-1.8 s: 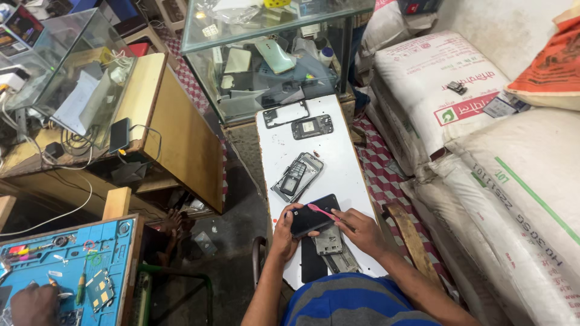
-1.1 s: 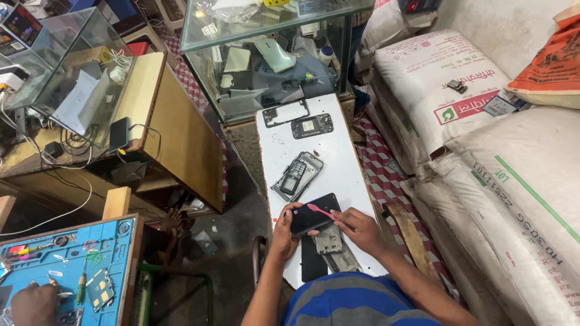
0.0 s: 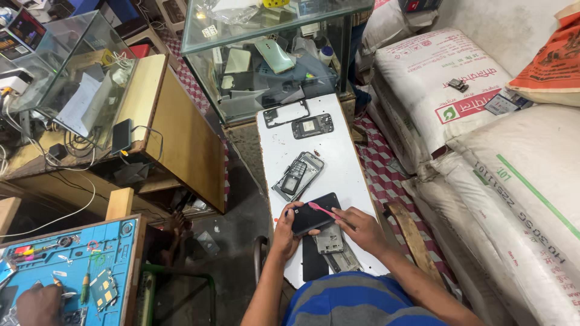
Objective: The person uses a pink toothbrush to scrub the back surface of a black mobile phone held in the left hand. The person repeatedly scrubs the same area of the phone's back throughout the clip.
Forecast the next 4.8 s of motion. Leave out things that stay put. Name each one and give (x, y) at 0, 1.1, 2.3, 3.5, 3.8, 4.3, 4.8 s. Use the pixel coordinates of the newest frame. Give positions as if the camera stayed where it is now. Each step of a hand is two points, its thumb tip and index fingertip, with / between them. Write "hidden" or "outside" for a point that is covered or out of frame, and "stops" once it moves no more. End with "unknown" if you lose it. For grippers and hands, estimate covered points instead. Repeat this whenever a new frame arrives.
right hand: (337, 223)/(332, 208) (336, 223)/(331, 212) (336, 223)/(331, 210) (336, 223)/(332, 211) (336, 224)/(331, 212) (341, 219)/(342, 219) (338, 227)/(333, 212)

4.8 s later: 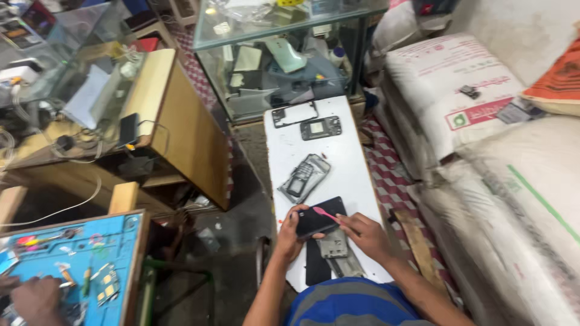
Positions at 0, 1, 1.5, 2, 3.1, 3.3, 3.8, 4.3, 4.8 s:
black mobile phone: (321, 217) (320, 215) (319, 213) (322, 214) (322, 214) (321, 213) (322, 215) (322, 206) (323, 213)

